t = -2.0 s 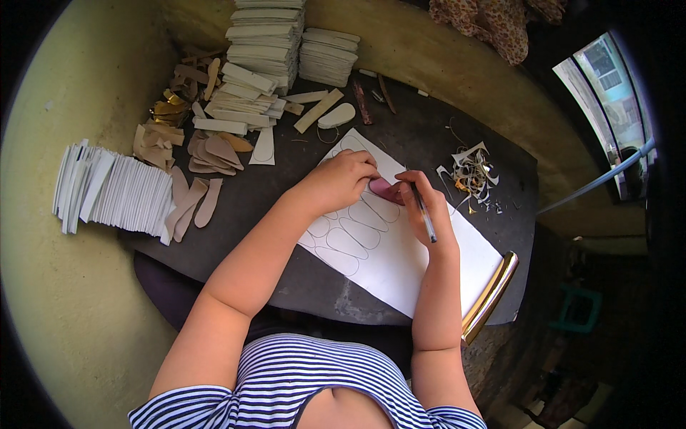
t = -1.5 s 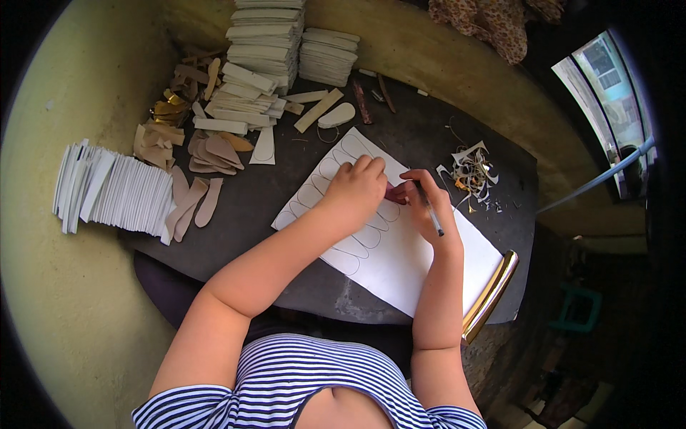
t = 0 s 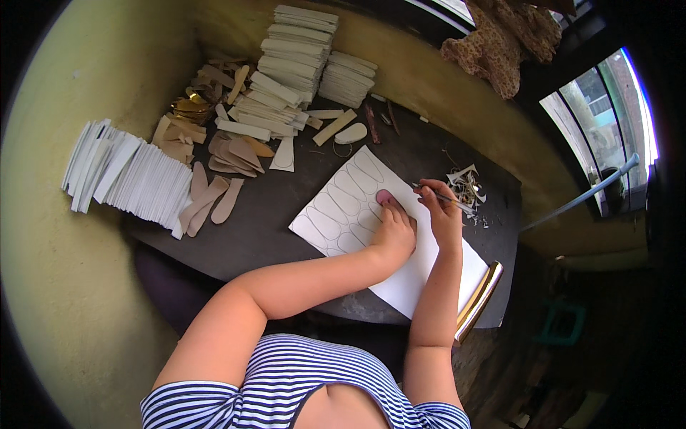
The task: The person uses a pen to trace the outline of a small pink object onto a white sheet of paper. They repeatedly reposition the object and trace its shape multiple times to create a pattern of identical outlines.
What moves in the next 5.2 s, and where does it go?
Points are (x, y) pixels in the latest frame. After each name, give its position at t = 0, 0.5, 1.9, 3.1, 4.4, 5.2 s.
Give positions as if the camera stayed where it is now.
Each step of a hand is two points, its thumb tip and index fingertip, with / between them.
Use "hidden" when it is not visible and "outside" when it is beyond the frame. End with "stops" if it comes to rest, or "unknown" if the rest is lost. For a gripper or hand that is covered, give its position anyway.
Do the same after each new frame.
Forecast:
pen: (442, 197) (391, 178) (377, 180) (389, 179) (398, 178) (402, 178)
right hand: (424, 187)/(420, 182) (383, 202)/(387, 193) (379, 203)/(384, 196) (384, 201)/(386, 192) stops

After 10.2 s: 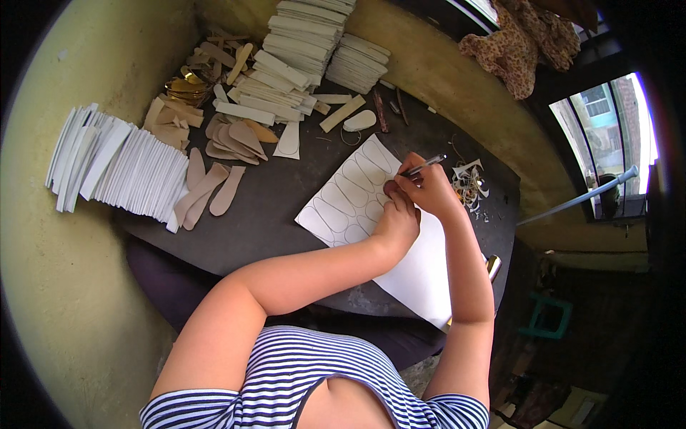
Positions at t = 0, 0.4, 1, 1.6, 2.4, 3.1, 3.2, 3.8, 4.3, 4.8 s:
pen: (422, 166) (426, 170) (431, 177) (427, 180) (424, 180) (426, 183) (427, 184) (428, 184) (451, 177) (439, 204)
left hand: (400, 221)/(405, 197) (400, 221)/(403, 202) (399, 224)/(401, 201) (388, 233)/(393, 208) (388, 229)/(395, 202) stops
right hand: (398, 180)/(404, 176) (401, 182)/(405, 176) (402, 183)/(407, 179) (402, 188)/(407, 184) (404, 191)/(408, 188) (409, 197)/(411, 194) (410, 197)/(412, 194) (411, 198)/(413, 195) (423, 179)/(425, 180) (422, 195)/(423, 199)

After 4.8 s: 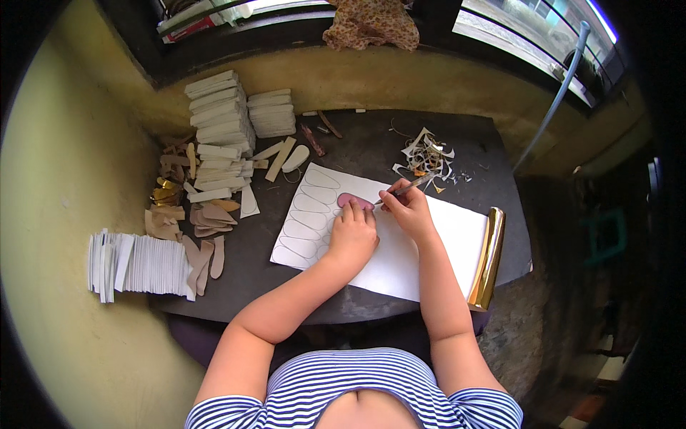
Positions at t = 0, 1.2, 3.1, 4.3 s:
left hand: (369, 234)/(366, 206) (371, 232)/(365, 208) (359, 230)/(364, 209) (350, 215)/(363, 205)
right hand: (381, 191)/(386, 194) (378, 201)/(382, 199) (376, 203)/(381, 201) (372, 205)/(378, 202)

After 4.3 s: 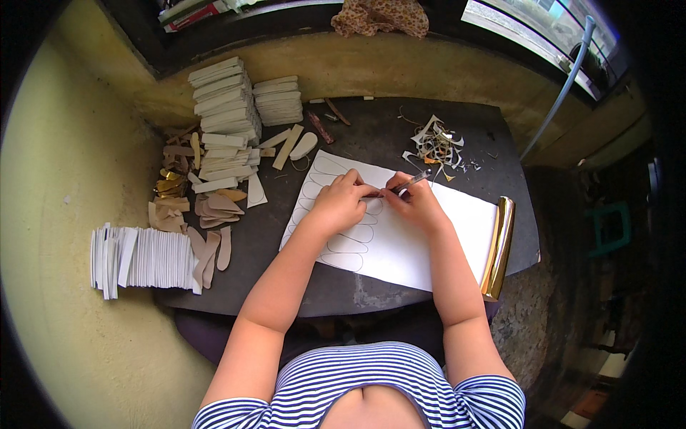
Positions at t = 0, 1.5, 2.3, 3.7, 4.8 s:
pen: (406, 183) (403, 190) (397, 193) (390, 203) (400, 198)
left hand: (360, 203)/(373, 194) (357, 192)/(369, 181) (359, 194)/(368, 165) (362, 195)/(356, 179) (360, 197)/(356, 179)
right hand: (383, 194)/(389, 191) (376, 201)/(379, 195) (372, 202)/(374, 195) (369, 205)/(369, 196) (376, 202)/(379, 196)

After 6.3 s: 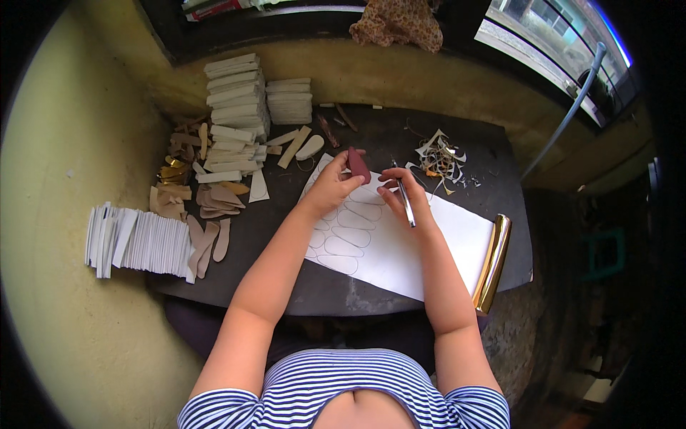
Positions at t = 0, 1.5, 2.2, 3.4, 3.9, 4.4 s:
small pink template: (358, 166) (371, 188) stops
left hand: (365, 179)/(364, 158) (356, 187)/(355, 177) (368, 228)/(364, 193) (373, 227)/(368, 194) (374, 226)/(367, 195) (373, 220)/(370, 195)
right hand: (379, 191)/(385, 176) (386, 199)/(387, 181) (386, 200)/(386, 181) (391, 198)/(388, 181) (391, 200)/(382, 185) (393, 203)/(383, 182)

